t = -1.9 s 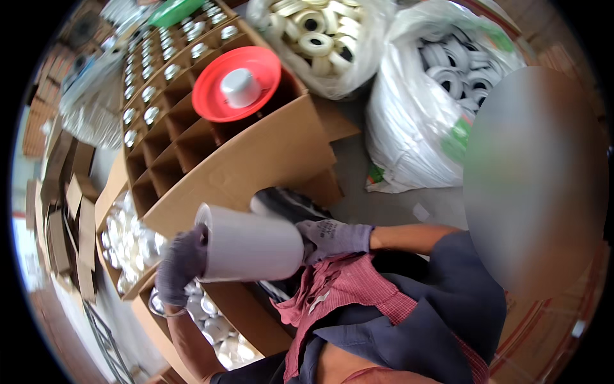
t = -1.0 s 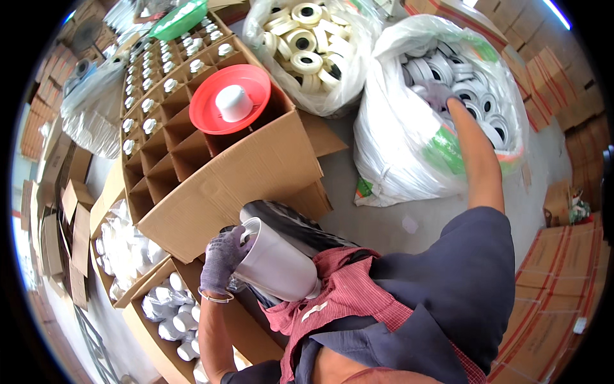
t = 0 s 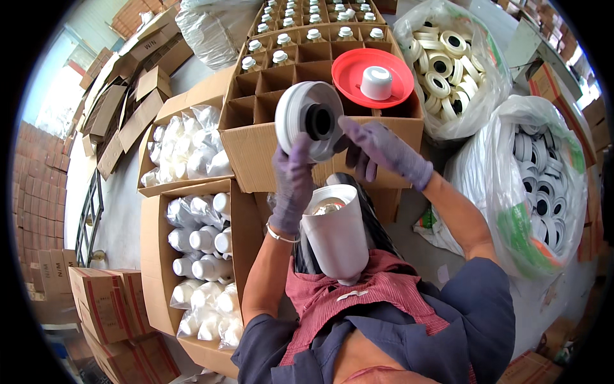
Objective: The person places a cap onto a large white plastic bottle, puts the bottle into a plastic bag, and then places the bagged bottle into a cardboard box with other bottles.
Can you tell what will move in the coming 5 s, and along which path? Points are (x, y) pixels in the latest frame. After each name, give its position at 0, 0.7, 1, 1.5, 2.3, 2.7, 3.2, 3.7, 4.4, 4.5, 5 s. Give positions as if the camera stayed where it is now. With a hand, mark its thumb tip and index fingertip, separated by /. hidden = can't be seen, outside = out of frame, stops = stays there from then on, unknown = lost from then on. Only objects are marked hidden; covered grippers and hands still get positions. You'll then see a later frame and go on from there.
white plastic thermos bottle: (336, 235) (336, 235) (336, 235) (336, 235) (336, 245) (338, 245) (365, 256) (357, 206) (359, 207) (363, 218) (359, 225)
gray-white round base with black center: (310, 121) (302, 135) (320, 144) (341, 142) (326, 203) (335, 201) (404, 224) (405, 195) (405, 195) (404, 200) (396, 193)
left hand: (303, 136)/(309, 126) (272, 136)/(306, 122) (286, 131)/(322, 124) (337, 190)/(363, 157) (323, 233)/(327, 197) (304, 184)/(309, 172) (332, 248)/(336, 237) (333, 221)/(339, 200) (337, 212)/(340, 197) (325, 208)/(332, 204) (319, 213)/(327, 209)
right hand: (339, 151)/(336, 126) (320, 151)/(311, 127) (333, 145)/(319, 140) (320, 146)/(315, 146) (340, 182)/(326, 184) (352, 225)/(339, 200) (404, 201)/(388, 193) (407, 176)/(388, 178) (396, 165)/(375, 177) (398, 168)/(384, 173) (383, 175)/(372, 157)

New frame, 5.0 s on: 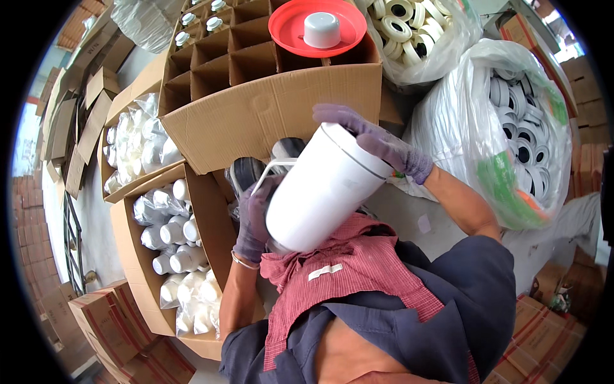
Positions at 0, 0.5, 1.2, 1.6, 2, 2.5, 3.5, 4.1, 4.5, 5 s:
white plastic thermos bottle: (321, 190) (317, 191) (313, 174) (250, 133) (192, 94) (221, 78) (232, 175) (257, 198) (263, 196) (247, 180)
gray-white round base with black center: (357, 150) (349, 151) (356, 134) (239, 71) (147, 91) (166, 61) (228, 125) (269, 160) (289, 156) (295, 172)
white cup-shaped cap: (321, 30) (321, 30) (321, 30) (317, 32) (287, 72) (295, 114) (240, 238) (237, 241) (236, 243) (184, 198)
red two-pronged tool: hidden hidden hidden hidden (284, 28) (284, 28) (317, 35) (280, 148) (268, 145) (306, 136)
left hand: (273, 186)/(283, 178) (272, 184)/(281, 175) (256, 176)/(263, 168) (229, 166)/(227, 150) (213, 126)/(209, 107) (224, 124)/(229, 104) (188, 189)/(205, 176) (232, 193)/(230, 180) (216, 189)/(228, 189) (188, 174)/(189, 169)
right hand: (338, 131)/(323, 113) (357, 172)/(310, 109) (334, 123)/(314, 106) (307, 49)/(299, 21) (302, 107)/(281, 50) (292, 142)/(286, 98) (324, 36)/(329, 27) (284, 135)/(265, 140) (275, 159)/(272, 145) (301, 145)/(308, 149)

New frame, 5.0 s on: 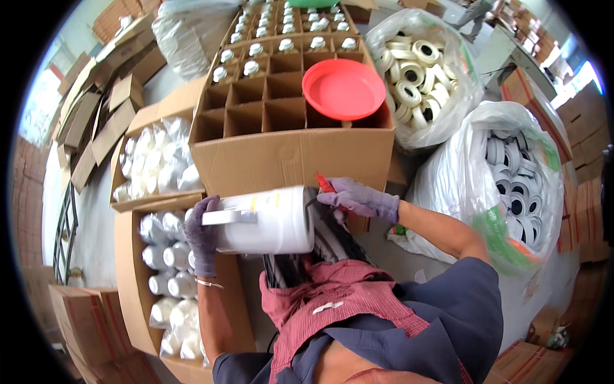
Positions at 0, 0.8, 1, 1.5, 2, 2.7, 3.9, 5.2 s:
white plastic thermos bottle: (264, 221) (318, 255) (325, 255) (324, 243) (324, 243) (324, 243) (324, 243) (249, 277)
gray-white round base with black center: (309, 220) (329, 302) (330, 298) (330, 294) (330, 294) (330, 294) (330, 294) (281, 233)
white cup-shaped cap: (203, 225) (291, 202) (304, 200) (306, 192) (306, 192) (306, 192) (306, 192) (216, 310)
red two-pronged tool: (327, 188) (350, 99) stops
clear plastic bag: hidden hidden hidden hidden hidden hidden (247, 179) (245, 284)
left hand: (213, 203)/(214, 199) (314, 245)/(274, 211) (270, 255)/(253, 241) (228, 222)/(219, 218) (184, 170)/(178, 167) (149, 154)/(153, 147) (229, 191)/(228, 183) (274, 306)/(267, 296)
right hand: (322, 196)/(326, 201) (287, 215)/(272, 194) (289, 211)/(287, 185) (280, 170)/(276, 162) (210, 155)/(195, 141) (207, 152)/(193, 136) (290, 156)/(286, 151) (265, 237)/(252, 233)

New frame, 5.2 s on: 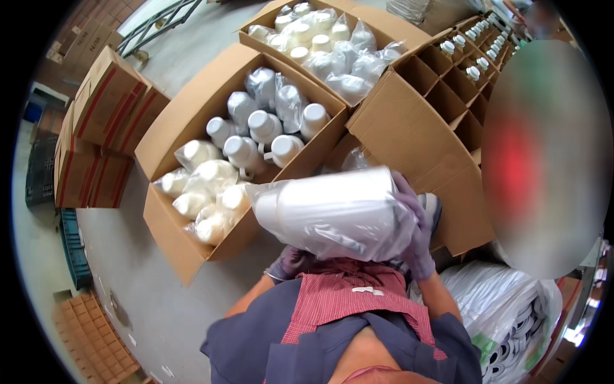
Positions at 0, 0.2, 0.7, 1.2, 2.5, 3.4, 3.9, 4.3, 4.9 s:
white plastic thermos bottle: (331, 213) (311, 152) (235, 90) (231, 94) (284, 37) (314, 42) hidden hidden hidden
gray-white round base with black center: (396, 211) (364, 135) hidden hidden hidden hidden hidden hidden hidden
white cup-shaped cap: (270, 208) (254, 159) (196, 118) (200, 115) (266, 28) (313, 35) hidden hidden hidden
clear plastic bag: (331, 219) (311, 153) (236, 90) (233, 95) (284, 37) (314, 42) hidden hidden hidden
cream plastic thermos bottle: (299, 60) (299, 60) (299, 62) (300, 68) (341, 4) (425, 42) (466, 158) (452, 217) (434, 199)
cream cup-shaped cap: (299, 54) (299, 54) (299, 55) (302, 61) hidden (482, 46) (493, 208) (516, 179) (518, 183)
left hand: (310, 249)/(317, 237) (307, 202)/(308, 187) (240, 127)/(246, 116) (236, 129)/(239, 118) (283, 59)/(284, 57) (352, 70)/(359, 70) (391, 120)/(396, 109) (428, 165)/(426, 179) (414, 165)/(418, 180)
right hand: (398, 208)/(390, 193) (365, 133)/(356, 111) (304, 55)/(304, 49) (309, 79)/(311, 80) outside (461, 91)/(461, 79) (464, 236)/(509, 210) (507, 182)/(526, 170) (461, 72)/(470, 65)

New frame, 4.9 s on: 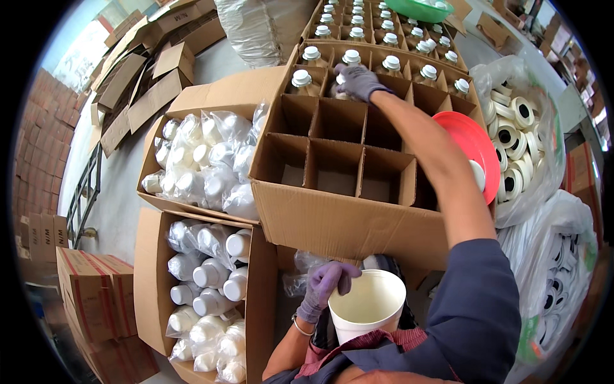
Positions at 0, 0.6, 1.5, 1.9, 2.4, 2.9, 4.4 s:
cream plastic thermos bottle: (367, 307) (379, 343) (339, 361) (354, 357) (368, 299) (360, 296) (364, 315)
silver glass thermos liner: (342, 86) (365, 228) (392, 360) (380, 337) (408, 271) (392, 274) (361, 305)
left hand: (336, 267)/(351, 272) (256, 209)/(279, 179) (298, 347)/(291, 323) (336, 336)/(336, 312) (343, 290)/(343, 275) (345, 288)/(344, 275) (368, 312)/(366, 286)
right hand: (332, 87)/(336, 69) (419, 240)/(435, 207) (392, 363)/(385, 322) outside/(377, 348) (397, 356)/(451, 296) (382, 351)/(400, 293) (482, 189)/(488, 184)

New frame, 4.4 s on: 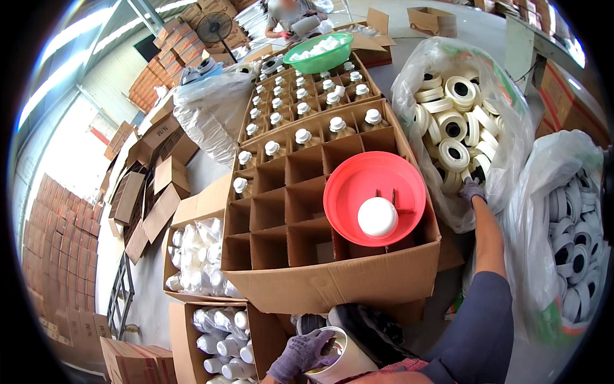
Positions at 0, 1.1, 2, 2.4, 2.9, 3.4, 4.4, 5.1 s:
cream plastic thermos bottle: (341, 357) outside outside outside outside outside (378, 379) outside
silver glass thermos liner: (328, 349) (320, 364) (320, 364) (320, 364) (320, 364) hidden hidden hidden
cream round base with black center: (472, 177) (282, 322) (270, 319) (268, 321) (317, 326) (322, 346) (422, 331) (400, 336)
left hand: (339, 354)/(334, 333) (281, 344)/(280, 315) (272, 343)/(274, 316) (265, 344)/(277, 314) (317, 359)/(306, 333) (321, 370)/(323, 345) (350, 375)/(353, 361) (319, 351)/(327, 344)
right hand: (462, 193)/(468, 184) (304, 340)/(280, 330) (297, 329)/(291, 305) (288, 337)/(272, 312) (329, 307)/(336, 319) (335, 329)/(328, 324) (406, 313)/(388, 317) (398, 324)/(382, 309)

